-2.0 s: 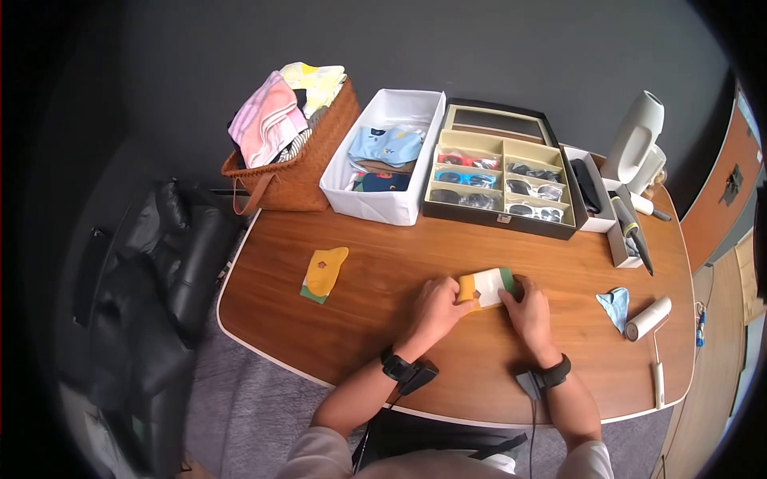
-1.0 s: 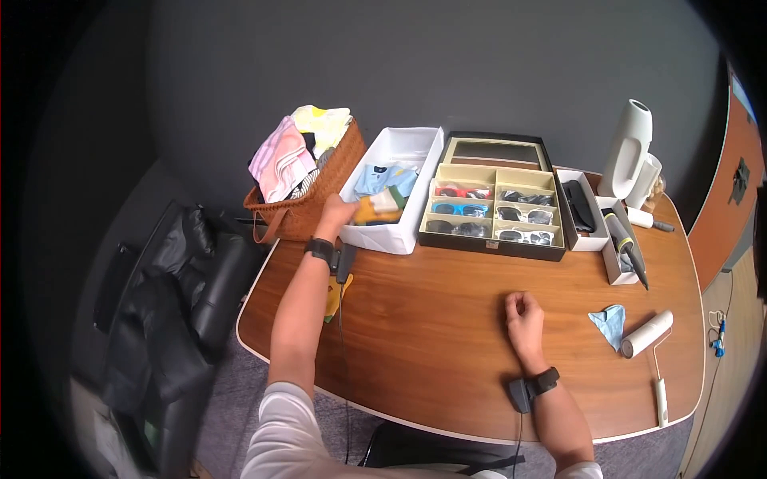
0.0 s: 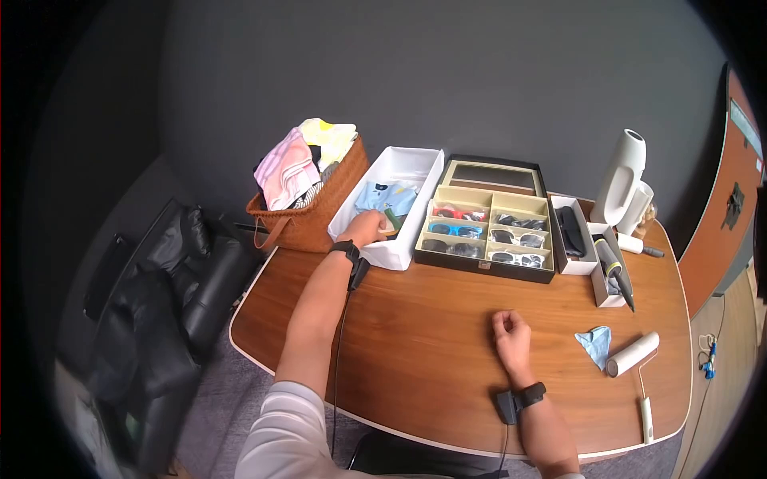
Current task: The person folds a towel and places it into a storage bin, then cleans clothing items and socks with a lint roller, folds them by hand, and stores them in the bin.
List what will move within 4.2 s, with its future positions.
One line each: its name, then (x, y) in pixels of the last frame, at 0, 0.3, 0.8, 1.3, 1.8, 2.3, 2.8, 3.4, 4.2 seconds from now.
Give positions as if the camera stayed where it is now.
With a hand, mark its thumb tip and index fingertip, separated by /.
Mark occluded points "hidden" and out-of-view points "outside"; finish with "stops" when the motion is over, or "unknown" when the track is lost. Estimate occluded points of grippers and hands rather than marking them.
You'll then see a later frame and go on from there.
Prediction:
yellow sock with white and green cuff: (391, 223) (385, 221) (385, 229) (376, 229) stops
yellow sock with white and green cuff: (331, 304) (331, 304) (331, 304) (326, 305) (403, 321) (460, 319) (466, 314) (479, 330) (479, 333)
left hand: (382, 240)/(381, 228) (372, 231)/(376, 225) (373, 238)/(375, 232) (328, 311)/(325, 300) (391, 305)/(394, 299) (424, 300)/(427, 297) (424, 299)/(422, 299) (438, 322)/(434, 313) (435, 324)/(435, 319)
right hand: (497, 315)/(497, 321) (498, 312)/(497, 320) (496, 315)/(496, 322) (495, 313)/(495, 319) (479, 322)/(483, 313) (492, 319)/(492, 317) (507, 307)/(510, 310) (544, 375)/(560, 364) (643, 441)/(654, 432)

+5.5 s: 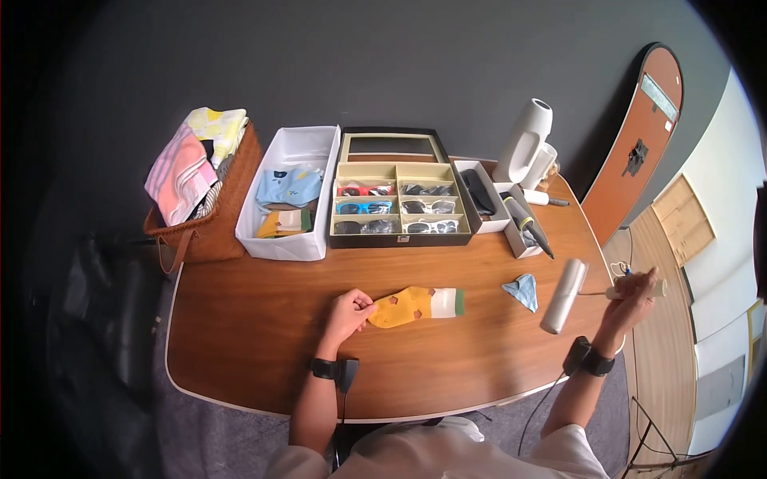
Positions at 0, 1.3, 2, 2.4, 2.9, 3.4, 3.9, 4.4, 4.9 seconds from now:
yellow sock with white and green cuff: (415, 304) (413, 306) (411, 307) (391, 307) (377, 304) (394, 305) (398, 308) (388, 303) (387, 295)
white long-handled lint roller: (564, 296) (449, 298) (493, 309) (559, 313) (559, 306) (558, 300) stops
left hand: (375, 306)/(370, 306) (367, 312)/(358, 313) (363, 310)/(358, 312) (343, 299)/(342, 303) (330, 290)/(331, 293) (354, 290)/(357, 288) (383, 302)/(368, 298) (372, 293)/(374, 284) (366, 287)/(372, 292)
right hand: (656, 272)/(638, 288) (531, 249)/(527, 271) (584, 278)/(575, 294) (636, 345)/(624, 349) (610, 346)/(604, 345) (592, 339)/(596, 353) (484, 292)/(492, 281) (401, 298)/(403, 296) (407, 292)/(407, 288)

